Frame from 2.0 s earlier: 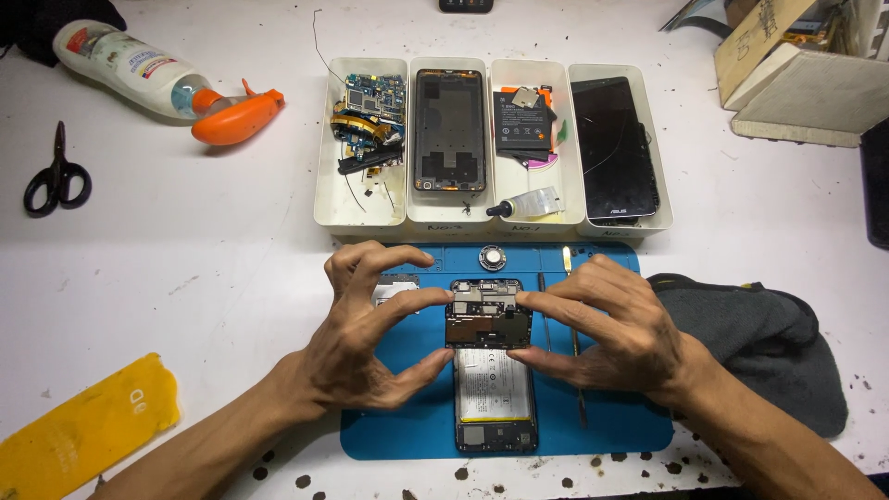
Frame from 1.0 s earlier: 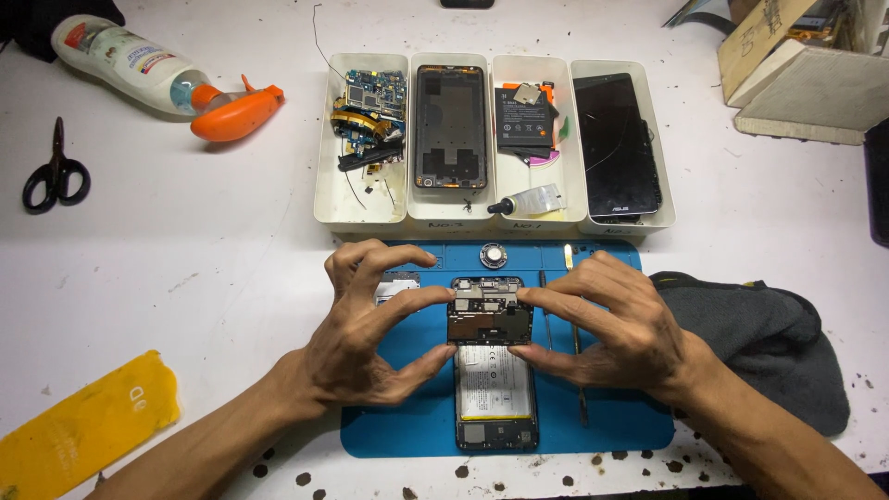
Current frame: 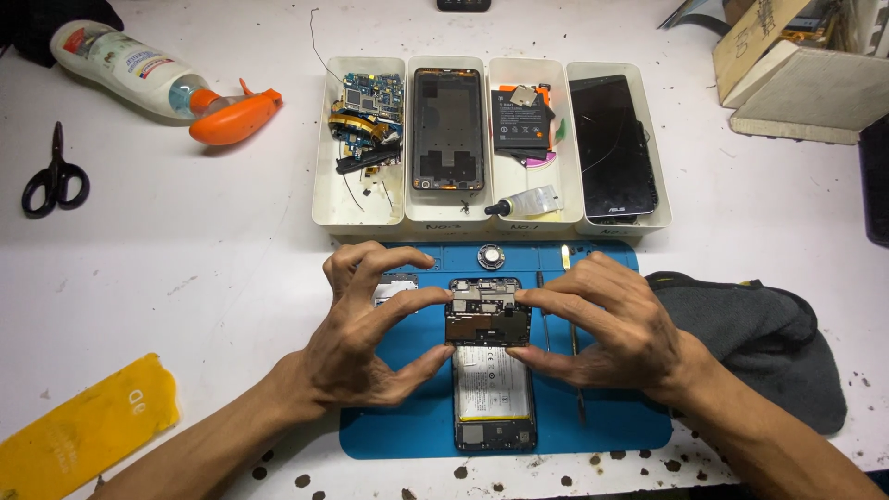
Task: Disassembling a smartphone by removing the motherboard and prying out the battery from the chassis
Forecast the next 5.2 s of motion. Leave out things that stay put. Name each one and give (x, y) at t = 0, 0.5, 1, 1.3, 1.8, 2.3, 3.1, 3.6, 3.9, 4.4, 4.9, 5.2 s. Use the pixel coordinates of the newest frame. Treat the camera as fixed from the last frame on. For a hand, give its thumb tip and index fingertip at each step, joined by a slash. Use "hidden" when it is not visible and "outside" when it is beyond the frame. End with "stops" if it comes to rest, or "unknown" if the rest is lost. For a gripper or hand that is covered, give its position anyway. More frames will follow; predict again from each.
smartphone motherboard: (488, 324) (488, 324) (488, 323) (488, 324) (488, 323) (488, 322) (488, 322) (486, 323) (486, 322) (485, 334) (505, 351) (499, 332)
left hand: (448, 346)/(445, 297) (448, 348)/(448, 297) (449, 347)/(449, 298) (449, 347)/(446, 299) (448, 346)/(447, 298) (448, 347)/(447, 297) (449, 348)/(446, 297) (449, 350)/(446, 298) (449, 347)/(448, 295) (452, 369)/(455, 312) (502, 379)/(513, 329) (496, 357)/(516, 303)
right hand: (510, 347)/(522, 294) (508, 349)/(524, 296) (511, 351)/(531, 279) (509, 351)/(531, 279) (510, 351)/(529, 282) (510, 351)/(527, 282) (511, 348)/(527, 284) (510, 348)/(522, 291) (508, 351)/(522, 295) (501, 357)/(508, 301) (496, 361)/(502, 310) (529, 353)/(524, 338)

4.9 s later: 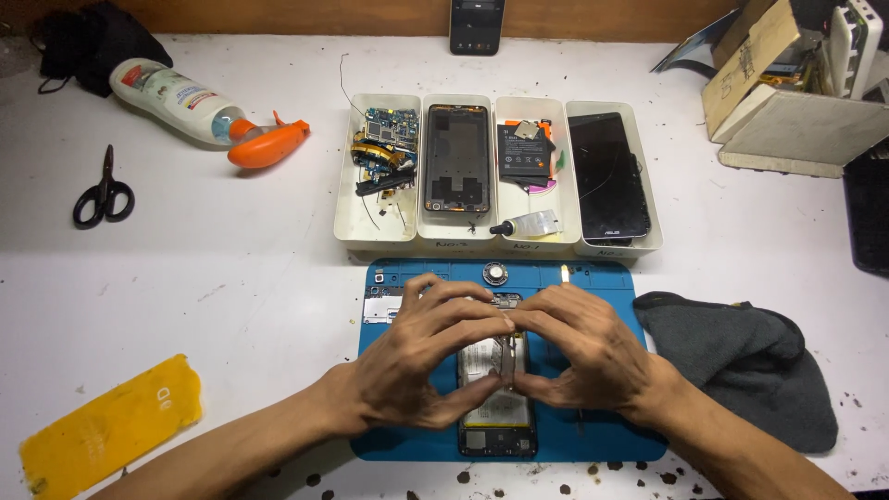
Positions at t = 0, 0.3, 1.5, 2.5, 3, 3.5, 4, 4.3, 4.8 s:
smartphone motherboard: (506, 356) (500, 338) (494, 322) (494, 337) (495, 342) (490, 334) (487, 328) stops
left hand: (502, 380)/(512, 332) (497, 361)/(515, 310) (456, 332)/(463, 326) (467, 341)/(471, 353) (467, 347)/(469, 358) (463, 337)/(468, 362) (459, 333)/(461, 355) stops
right hand: (497, 367)/(504, 319) (527, 357)/(523, 345) (516, 327)/(511, 347) (504, 345)/(526, 369) (504, 347)/(525, 368) (556, 299)/(519, 332) (607, 254)/(588, 263) (597, 262)/(580, 263) (569, 289)/(557, 275)

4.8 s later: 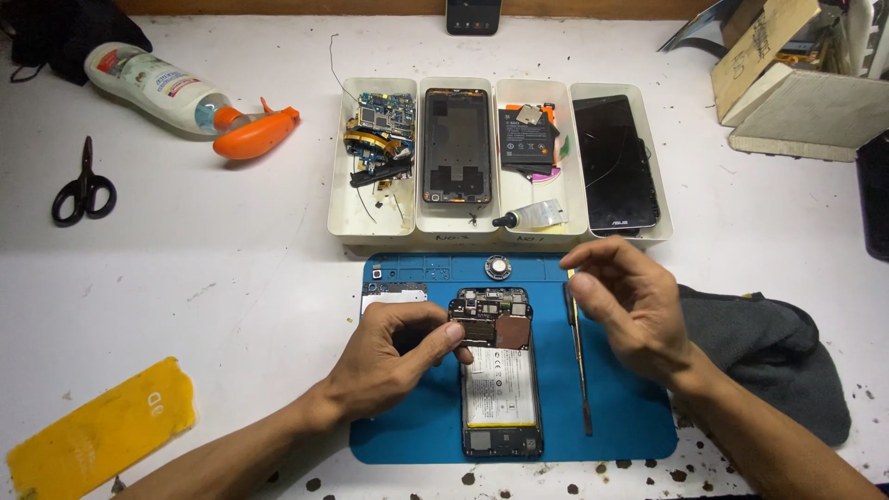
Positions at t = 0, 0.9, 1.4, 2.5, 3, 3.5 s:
smartphone motherboard: (490, 324) (518, 352) (518, 359) (396, 347) (393, 347) (389, 350)
left hand: (461, 332)/(466, 349) (451, 372)/(456, 332) (352, 440)/(343, 407) (356, 461)/(349, 429) (345, 459)/(341, 439) (353, 458)/(346, 433)
right hand: (578, 285)/(565, 269) (514, 389)/(527, 324) (511, 401)/(507, 338) (375, 386)/(363, 337) (374, 385)/(365, 334) (370, 382)/(364, 348)

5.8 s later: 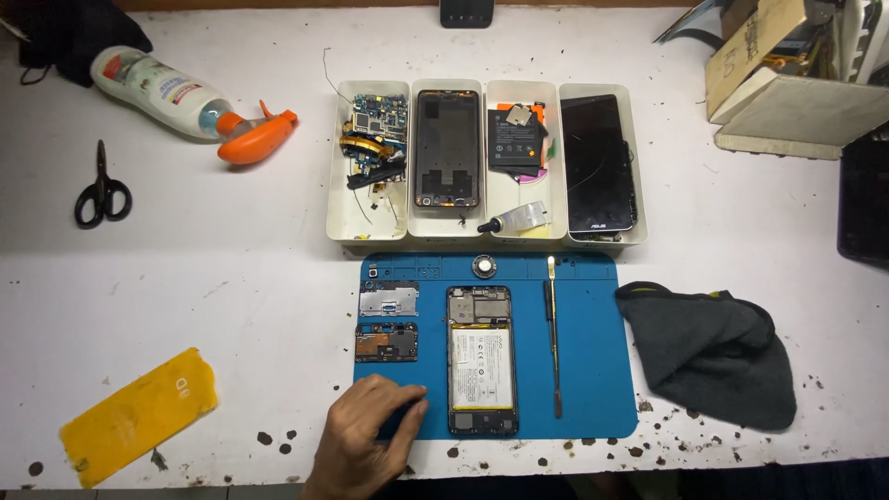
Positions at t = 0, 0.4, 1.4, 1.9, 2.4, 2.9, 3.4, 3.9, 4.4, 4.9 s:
left hand: (429, 407)/(427, 388) (453, 393)/(441, 373) (465, 389)/(449, 369) (457, 386)/(449, 366) (450, 384)/(446, 361) (449, 391)/(444, 370) (450, 393)/(446, 358) (452, 395)/(441, 346) (453, 396)/(449, 356) (455, 397)/(448, 364)

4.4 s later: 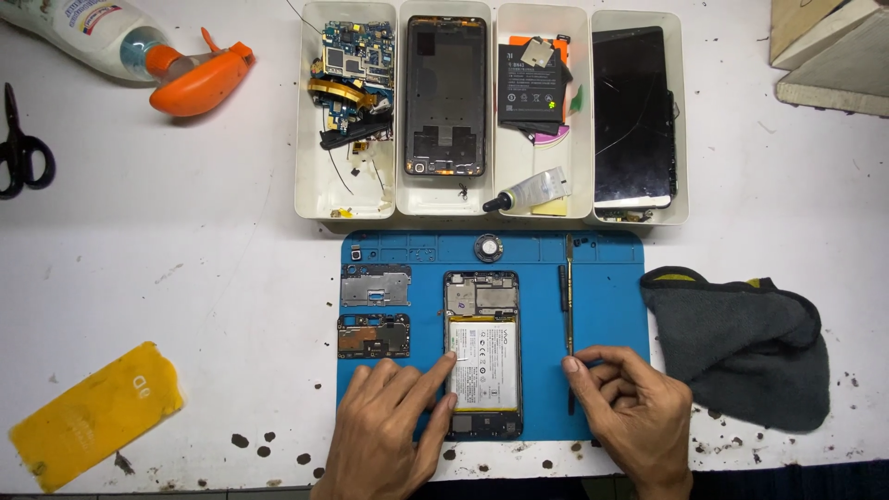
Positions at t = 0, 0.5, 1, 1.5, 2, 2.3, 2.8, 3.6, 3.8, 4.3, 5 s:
left hand: (454, 400)/(449, 355) (456, 403)/(448, 365) (457, 401)/(448, 366) (461, 403)/(457, 353) (454, 403)/(453, 361) (456, 403)/(454, 361) (419, 361)/(441, 333) (474, 421)/(465, 390) stops
right hand: (568, 365)/(578, 358) (567, 366)/(577, 359) (566, 369)/(575, 358) (567, 370)/(576, 359) (566, 370)/(575, 359) (567, 370)/(575, 358) (566, 372)/(574, 351) (484, 289)/(486, 268) (489, 290)/(491, 278) (488, 275)/(491, 270) (491, 276)/(499, 282)

